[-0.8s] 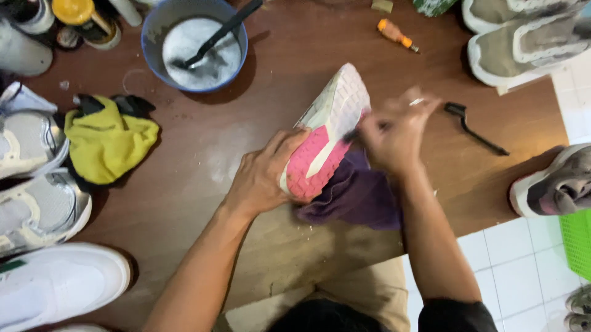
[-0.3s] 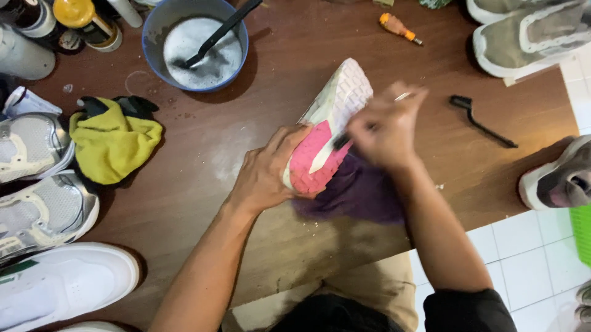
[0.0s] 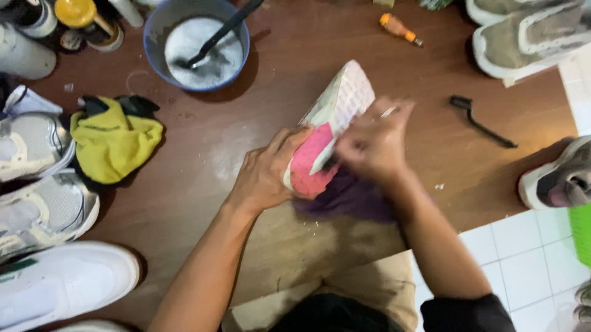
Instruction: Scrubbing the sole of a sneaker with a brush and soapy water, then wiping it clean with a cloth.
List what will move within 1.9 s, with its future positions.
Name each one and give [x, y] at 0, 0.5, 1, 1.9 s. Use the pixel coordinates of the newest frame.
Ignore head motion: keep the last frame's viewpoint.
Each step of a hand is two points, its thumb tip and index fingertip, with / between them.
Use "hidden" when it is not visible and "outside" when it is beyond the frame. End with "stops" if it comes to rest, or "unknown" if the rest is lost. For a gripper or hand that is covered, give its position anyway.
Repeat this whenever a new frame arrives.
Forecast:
small black brush: [344, 155] [336, 146] [406, 101] [369, 166]
right hand: [337, 135]/[353, 150] [343, 114]/[354, 136] [414, 83]/[418, 105] [353, 137]/[353, 133]

